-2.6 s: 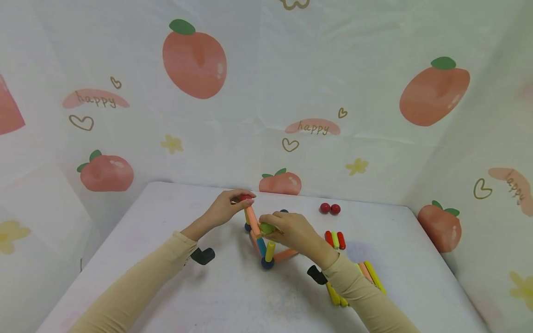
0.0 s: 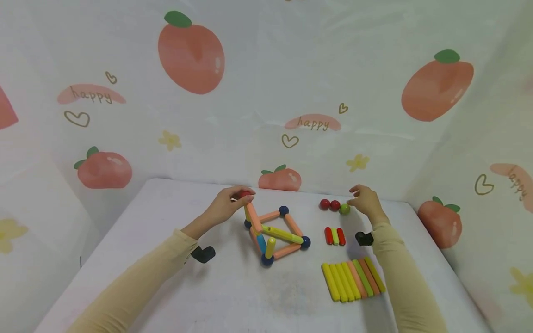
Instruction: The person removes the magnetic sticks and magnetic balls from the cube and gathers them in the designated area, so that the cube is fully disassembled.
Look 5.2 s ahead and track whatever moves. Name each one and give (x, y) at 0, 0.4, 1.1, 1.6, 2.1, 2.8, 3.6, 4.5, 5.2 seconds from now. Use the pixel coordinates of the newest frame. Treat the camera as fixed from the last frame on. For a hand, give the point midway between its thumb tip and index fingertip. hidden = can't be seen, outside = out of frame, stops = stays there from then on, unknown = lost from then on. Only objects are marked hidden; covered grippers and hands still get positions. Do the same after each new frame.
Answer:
long pink magnetic stick: (254, 217) (255, 217) (254, 218) (257, 215) (260, 214) (275, 217) (318, 266) (323, 278) (324, 280)
right hand: (343, 194) (275, 199) (248, 208) (247, 207) (247, 207) (268, 206) (311, 254) (314, 266) (282, 236)

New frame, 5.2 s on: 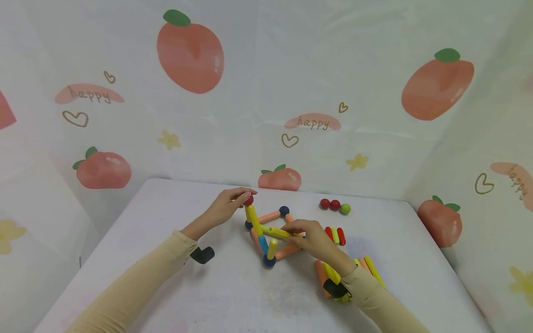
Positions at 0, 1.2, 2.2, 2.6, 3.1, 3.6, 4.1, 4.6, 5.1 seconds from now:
long yellow magnetic stick: (286, 235) (330, 221) (316, 272) (317, 278) stops
right hand: (282, 236) (325, 214) (307, 261) (308, 265) (310, 266) (303, 247) (294, 239) (292, 238) (294, 231)

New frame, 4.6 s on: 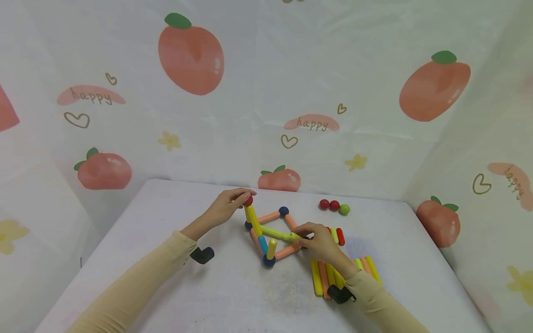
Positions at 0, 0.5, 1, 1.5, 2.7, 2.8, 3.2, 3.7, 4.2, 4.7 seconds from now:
short lime magnetic stick: (296, 237) (297, 230) (300, 228) (301, 228) (348, 233) stops
right hand: (292, 238) (294, 231) (296, 229) (298, 229) (345, 230) (346, 231) (344, 233) (337, 222) (264, 256) (264, 258)

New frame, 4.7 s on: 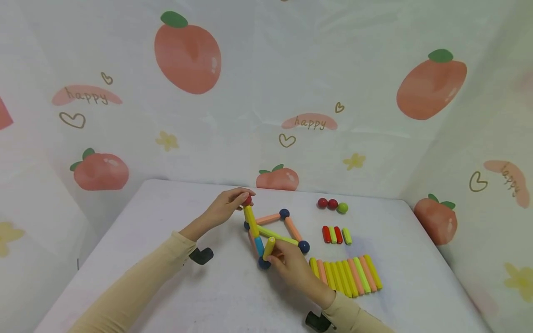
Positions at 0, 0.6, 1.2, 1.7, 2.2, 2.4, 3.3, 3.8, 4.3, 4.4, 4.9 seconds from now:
long yellow magnetic stick: (269, 249) (274, 251) (282, 248) (288, 240) (290, 237) (292, 236) (301, 238) (308, 261) (309, 271) (309, 273) (309, 275)
left hand: (248, 196) (247, 202) (242, 224) (248, 227) (249, 226) stops
right hand: (263, 258) (269, 260) (278, 257) (284, 250) (285, 243) (287, 242) (297, 240) (304, 249) (302, 257) (302, 260) (302, 262)

